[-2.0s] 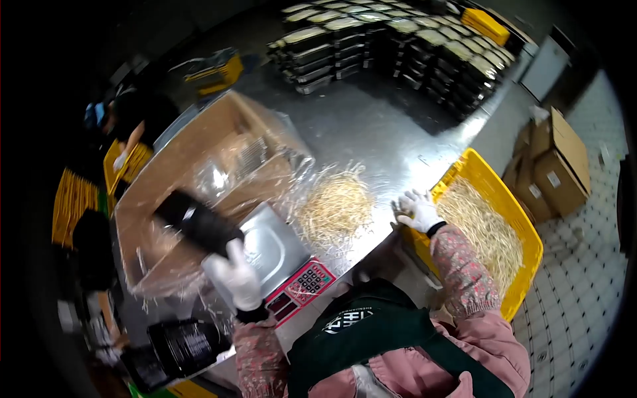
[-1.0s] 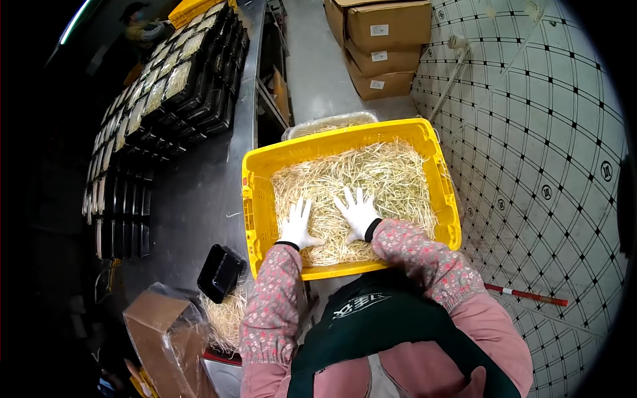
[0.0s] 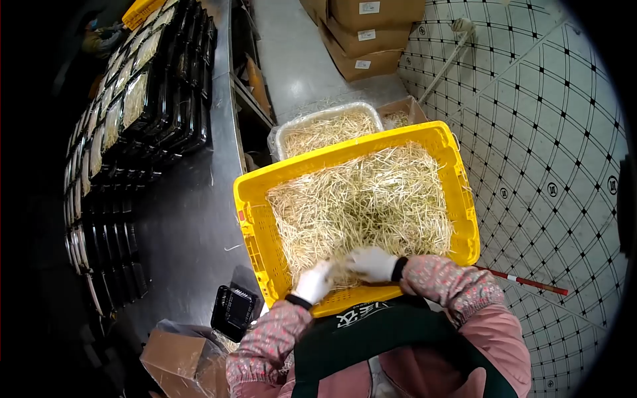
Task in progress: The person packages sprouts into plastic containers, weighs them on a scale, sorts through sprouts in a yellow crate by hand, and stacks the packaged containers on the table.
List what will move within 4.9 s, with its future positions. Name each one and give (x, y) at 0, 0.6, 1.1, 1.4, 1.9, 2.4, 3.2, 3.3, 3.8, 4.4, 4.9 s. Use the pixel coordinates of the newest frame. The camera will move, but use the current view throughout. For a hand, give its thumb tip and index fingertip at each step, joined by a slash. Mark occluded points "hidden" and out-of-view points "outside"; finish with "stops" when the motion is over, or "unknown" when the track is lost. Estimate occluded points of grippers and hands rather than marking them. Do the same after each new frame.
left hand: (331, 278)/(336, 260) (327, 287)/(333, 273) (316, 291)/(320, 275) (324, 289)/(320, 250) (301, 271)/(297, 250) (321, 281)/(297, 249) (313, 277)/(302, 247) (313, 284)/(310, 258) (317, 279)/(311, 248) (322, 275)/(325, 249) (296, 259)/(298, 232)
right hand: (357, 274)/(343, 265) (354, 290)/(338, 268) (386, 270)/(373, 262) (369, 284)/(355, 248) (396, 237)/(383, 212) (369, 244)/(362, 204) (355, 260)/(336, 243) (360, 254)/(349, 243) (348, 264)/(329, 246) (352, 269)/(328, 233) (323, 241)/(315, 208)

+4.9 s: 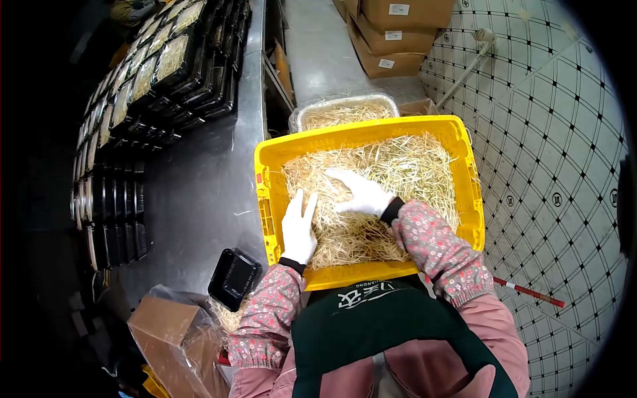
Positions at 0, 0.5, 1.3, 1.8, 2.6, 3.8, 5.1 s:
bunch of sprouts: hidden hidden hidden hidden hidden (336, 201) (352, 185)
left hand: (307, 225)/(314, 196) (308, 197)/(318, 193) (308, 214)/(304, 205) (305, 210)/(306, 208) (309, 176)/(290, 165) (342, 245)/(347, 210) (331, 213)/(345, 182)
right hand: (337, 207)/(333, 176) (317, 199)/(329, 181) (369, 187)/(369, 173) (345, 195)/(357, 177) (310, 175)/(304, 160) (351, 206)/(332, 165) (365, 175)/(358, 160)

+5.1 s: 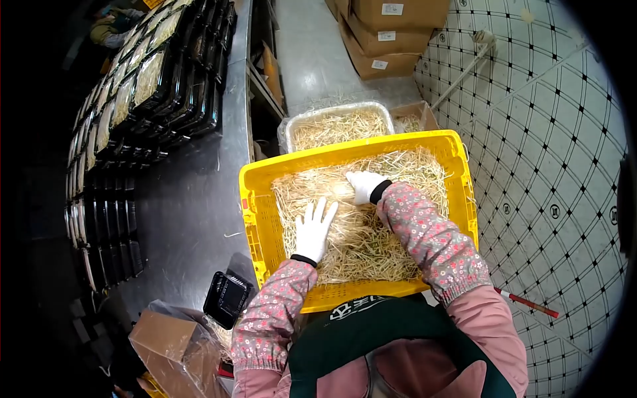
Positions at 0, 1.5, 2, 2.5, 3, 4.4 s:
black plastic tray: (227, 299) (227, 299) (227, 292) (219, 332) outside outside
bunch of sprouts: (341, 207) (313, 231) (313, 232) (228, 332) outside outside
left hand: (320, 236)/(334, 206) (209, 335)/(199, 334) (226, 311)/(223, 313) (211, 339)/(209, 344) outside outside
right hand: (355, 196)/(347, 180) (334, 235)/(323, 205) (331, 236)/(318, 203) (257, 320)/(219, 293) outside (238, 396)/(227, 395)

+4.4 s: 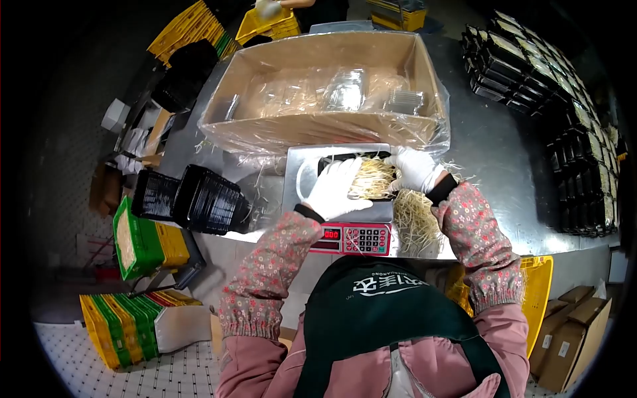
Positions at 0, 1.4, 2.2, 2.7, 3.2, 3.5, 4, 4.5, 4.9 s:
black plastic tray: (356, 177) (359, 170) (359, 170) (359, 170) (360, 176) (352, 181) (353, 179) (406, 169) (508, 166)
bunch of sprouts: (366, 178) (362, 164) (374, 164) (368, 173) (361, 176) (353, 181) (354, 179) (409, 169) (509, 166)
clear plastic lid: hidden hidden (404, 97) (353, 154) (358, 173) (352, 179) (353, 178) (407, 168) (508, 166)
left hand: (367, 203)/(358, 161) (365, 185)/(360, 162) (384, 190)/(372, 152) (298, 137)/(306, 128) (338, 164)/(329, 147) (314, 166)/(313, 161) (317, 178)/(316, 177) (381, 197)/(375, 197) (374, 168)/(368, 155)
right hand: (393, 185)/(387, 163) (344, 174)/(363, 156) (411, 84)/(411, 83) (405, 180)/(389, 167) (388, 154)/(386, 147) (365, 153)/(374, 152) (379, 148)/(390, 159) (442, 180)/(445, 183) (515, 178)/(517, 185)

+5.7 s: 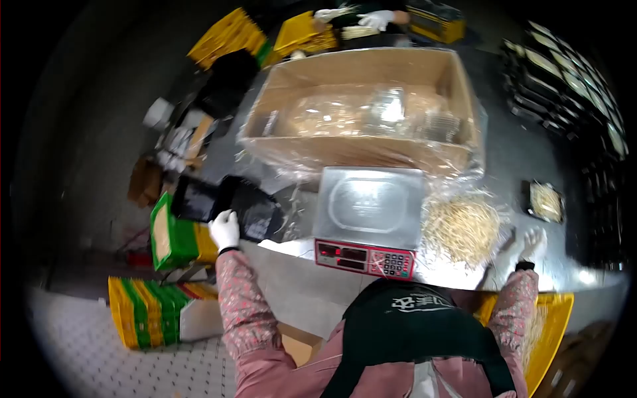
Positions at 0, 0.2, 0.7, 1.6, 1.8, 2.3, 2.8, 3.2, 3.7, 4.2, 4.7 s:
black plastic tray: (197, 199) (197, 200) (189, 197) (372, 185) stops
pile of sprouts: (461, 229) (461, 229) (461, 229) (461, 229) (461, 229) (471, 219) (487, 220) (479, 224) (472, 209) (470, 212) (459, 221)
left hand: (232, 212)/(229, 211) (233, 212)/(230, 214) (210, 203)/(211, 207) (409, 244)/(420, 211) (443, 277)/(469, 237) (465, 233)/(467, 198) (462, 231)/(478, 219) (453, 244)/(468, 206) (437, 220)/(441, 217) (451, 237)/(444, 221) (458, 226)/(461, 227)
right hand: (543, 231)/(541, 227) (543, 247)/(541, 241) (530, 273)/(529, 270) (486, 260)/(523, 240) (453, 274)/(466, 232) (484, 234)/(492, 209) (510, 216)/(514, 206) (486, 234)/(508, 195) (486, 221)/(496, 193) (492, 185)/(510, 169) (456, 246)/(474, 200)

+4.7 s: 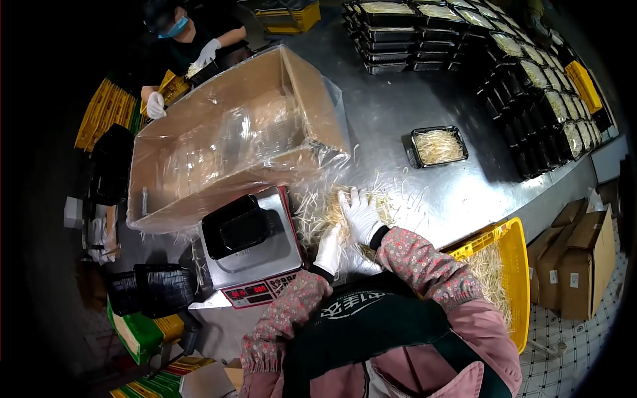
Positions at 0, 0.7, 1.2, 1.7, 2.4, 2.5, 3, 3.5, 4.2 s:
black plastic tray: (236, 227) (246, 219) (264, 205) (247, 242) (252, 240) (252, 240) (246, 248) (249, 234) (249, 234)
pile of sprouts: (343, 214) (337, 191) (295, 203) (253, 239) (265, 234) (263, 235) (247, 246) (251, 233) (251, 235)
left hand: (338, 224)/(345, 220) (219, 231)/(215, 226) (264, 213)/(249, 188) (243, 250)/(223, 230) (261, 245)/(250, 221) (260, 245)/(247, 221) (243, 285)/(207, 249) (256, 242)/(247, 221) (216, 271)/(211, 250)
right hand: (347, 242)/(345, 190) (349, 212)/(351, 163) (283, 212)/(273, 194) (249, 261)/(229, 235) (283, 223)/(282, 222) (280, 216)/(280, 214) (260, 240)/(246, 223) (249, 250)/(241, 220) (319, 236)/(316, 224)

